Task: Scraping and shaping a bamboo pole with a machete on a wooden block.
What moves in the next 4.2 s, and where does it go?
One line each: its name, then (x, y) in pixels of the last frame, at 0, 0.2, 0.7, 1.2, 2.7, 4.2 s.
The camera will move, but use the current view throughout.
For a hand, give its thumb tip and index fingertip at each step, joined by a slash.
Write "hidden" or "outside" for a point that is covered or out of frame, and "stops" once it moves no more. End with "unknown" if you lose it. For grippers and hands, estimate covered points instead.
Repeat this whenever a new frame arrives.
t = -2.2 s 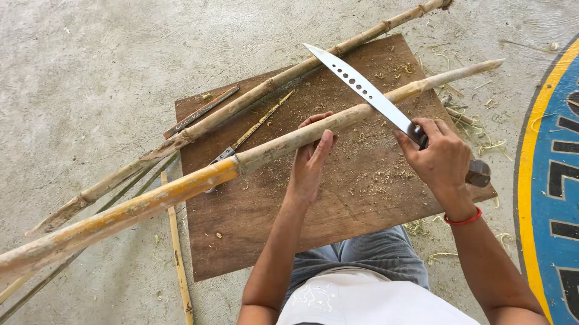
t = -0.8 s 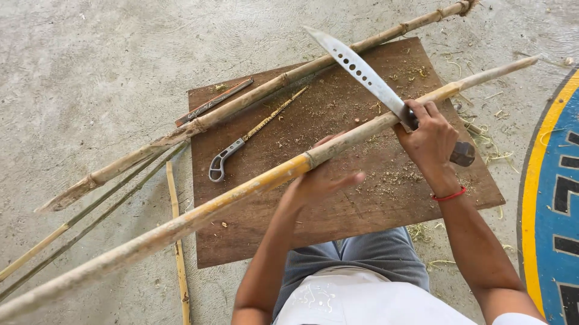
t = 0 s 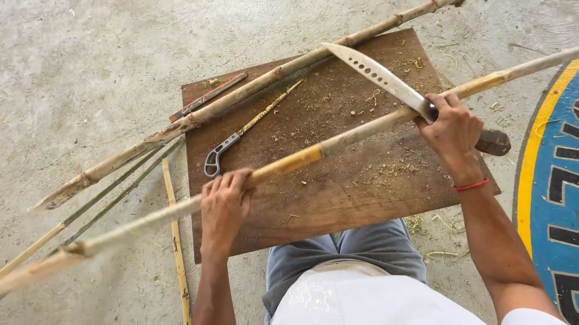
machete with perforated blade: (412, 97) (413, 94) (384, 91) (356, 121) (415, 112) (335, 123)
long scraped bamboo pole: (240, 182) (245, 166) (259, 133) (259, 154) (283, 165) (285, 147)
left hand: (253, 191)/(249, 173) (258, 172)/(253, 150) (284, 138)/(268, 125) (297, 152)/(276, 151) (313, 158)/(296, 150) (233, 145)/(258, 163)
right hand: (413, 120)/(428, 100) (414, 116)/(428, 99) (398, 113)/(403, 99) (370, 146)/(385, 142) (419, 127)/(433, 140) (352, 157)/(372, 141)

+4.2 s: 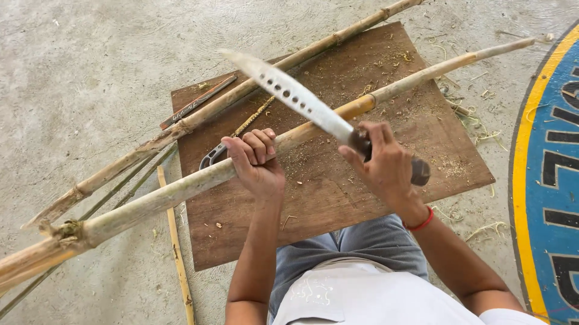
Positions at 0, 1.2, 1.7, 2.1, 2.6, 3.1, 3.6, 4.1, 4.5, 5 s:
machete with perforated blade: (326, 117) (354, 134) (377, 110) (427, 107) (380, 116) (395, 113) (363, 127) (367, 124) (398, 112) (398, 115)
long scraped bamboo pole: (276, 144) (281, 154) (280, 157) (277, 156) (275, 156) (278, 149) (283, 148) (276, 147) (277, 150) (279, 151)
left hand: (224, 146)/(250, 162) (219, 159)/(248, 170) (223, 162)/(251, 176) (216, 160)/(244, 177) (218, 159)/(243, 168) (213, 153)/(241, 162) (222, 155)/(247, 164) (216, 164)/(238, 161) (217, 167)/(240, 165) (211, 164)/(238, 169)
right hand: (345, 150)/(364, 132) (370, 156)/(382, 153) (388, 129)/(402, 146) (427, 125)/(442, 147) (387, 136)/(396, 142) (399, 130)/(413, 143) (383, 146)/(397, 153) (383, 142)/(395, 146) (400, 130)/(414, 143) (400, 131)/(415, 145)

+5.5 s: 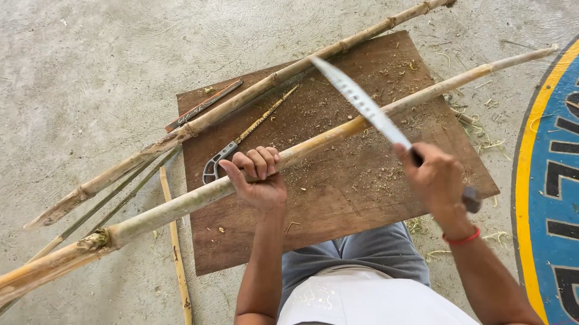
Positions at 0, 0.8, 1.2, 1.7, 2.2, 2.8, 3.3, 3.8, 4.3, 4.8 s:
machete with perforated blade: (389, 128) (407, 133) (408, 136) (398, 143) (379, 144) (412, 128) (355, 154) (372, 141) (432, 122) (420, 118)
long scraped bamboo pole: (285, 158) (292, 158) (292, 158) (290, 157) (293, 159) (299, 166) (299, 161) (298, 164) (302, 165) (296, 156)
left hand: (220, 168)/(251, 177) (226, 170)/(258, 178) (224, 170)/(255, 179) (225, 172)/(255, 180) (223, 176)/(255, 186) (231, 185)/(262, 191) (243, 180)/(264, 190) (240, 191)/(262, 195) (251, 195)/(267, 197) (221, 166)/(250, 181)
right hand: (396, 150)/(411, 165) (420, 153)/(432, 162) (418, 159)/(428, 162) (412, 167)/(424, 166) (402, 165)/(414, 166) (419, 153)/(428, 163) (384, 172)/(393, 169) (391, 168)/(400, 166) (433, 143)/(444, 159) (421, 141)/(433, 156)

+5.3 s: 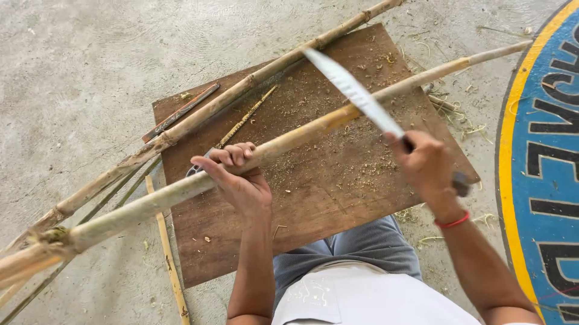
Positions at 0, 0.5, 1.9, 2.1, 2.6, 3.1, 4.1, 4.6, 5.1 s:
machete with perforated blade: (380, 117) (355, 128) (387, 118) (360, 135) (410, 109) (414, 112) (346, 135) (411, 96) (395, 109)
long scraped bamboo pole: (267, 151) (265, 148) (278, 161) (274, 159) (294, 147) (295, 152) (293, 155) (298, 155) (272, 133)
left hand: (194, 170)/(229, 169) (197, 164)/(224, 166) (196, 188)/(234, 187) (199, 190)/(235, 187) (266, 159)/(273, 150) (268, 169)/(274, 166) (275, 185)/(275, 183) (276, 185)/(277, 183) (173, 159)/(203, 155)
right hand: (390, 138)/(404, 150) (371, 151)/(381, 155) (398, 141)/(412, 158) (378, 158)/(388, 155) (414, 126)/(429, 149) (417, 133)/(432, 155) (367, 156)/(378, 151) (410, 122)/(424, 135) (406, 131)/(420, 149)

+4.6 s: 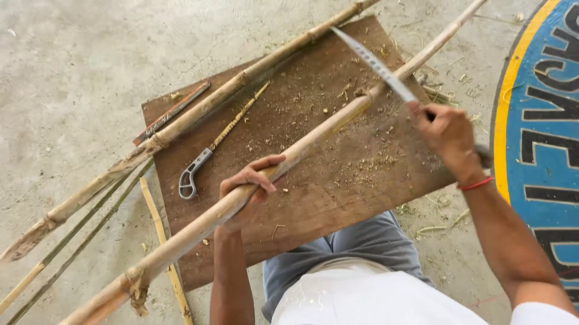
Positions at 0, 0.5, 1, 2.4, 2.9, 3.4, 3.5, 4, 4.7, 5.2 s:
machete with perforated blade: (403, 90) (386, 104) (350, 123) (334, 130) (374, 96) (370, 105) (328, 134) (310, 151) (325, 131) (378, 94)
long scraped bamboo pole: (291, 156) (263, 134) (269, 143) (274, 143) (274, 147) (277, 148) (278, 151) (278, 150) (277, 149) (281, 143)
left hand: (270, 188)/(271, 186) (161, 166)/(193, 161) (172, 178)/(215, 181) (191, 168)/(223, 179) (216, 167)/(232, 181) (214, 169)/(237, 184) (218, 170)/(239, 186) (215, 175)/(235, 191) (198, 177)/(223, 192) (209, 169)/(231, 186)
right hand: (402, 116)/(417, 129) (398, 126)/(412, 143) (369, 141)/(384, 141) (368, 150)/(380, 148) (393, 125)/(413, 138) (387, 131)/(404, 144) (359, 160)/(378, 160) (356, 167)/(376, 167) (348, 158)/(370, 160) (390, 120)/(411, 132)

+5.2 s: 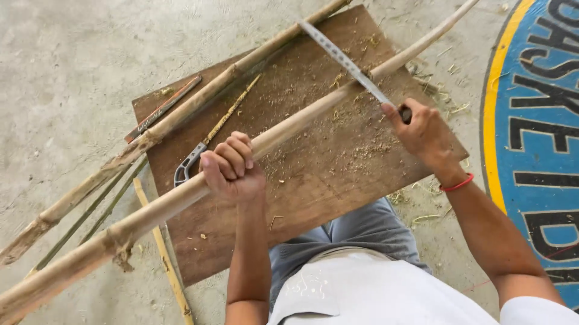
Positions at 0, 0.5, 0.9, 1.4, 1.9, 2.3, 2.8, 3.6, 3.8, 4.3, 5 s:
machete with perforated blade: (371, 88) (359, 104) (365, 97) (333, 125) (366, 96) (357, 89) (379, 92) (366, 91) (367, 84) (362, 81) (326, 118)
long scraped bamboo pole: (276, 136) (270, 147) (272, 145) (275, 145) (275, 142) (272, 143) (275, 140) (260, 133) (263, 131) (299, 142) (300, 152)
left hand: (206, 163)/(227, 180) (200, 166)/(224, 183) (191, 174)/(220, 190) (200, 170)/(225, 184) (210, 167)/(231, 184) (184, 172)/(214, 189) (216, 163)/(233, 175) (151, 173)/(193, 175) (162, 174)/(203, 176) (281, 183)/(284, 187) (277, 230)/(264, 220)
right hand: (384, 113)/(405, 125) (377, 131)/(396, 132) (389, 125)/(401, 132) (361, 149)/(375, 143) (376, 120)/(397, 130) (384, 113)/(378, 139) (389, 123)/(408, 129) (376, 118)/(388, 133) (377, 112)/(386, 130) (374, 108)/(385, 126) (363, 148)/(377, 141)

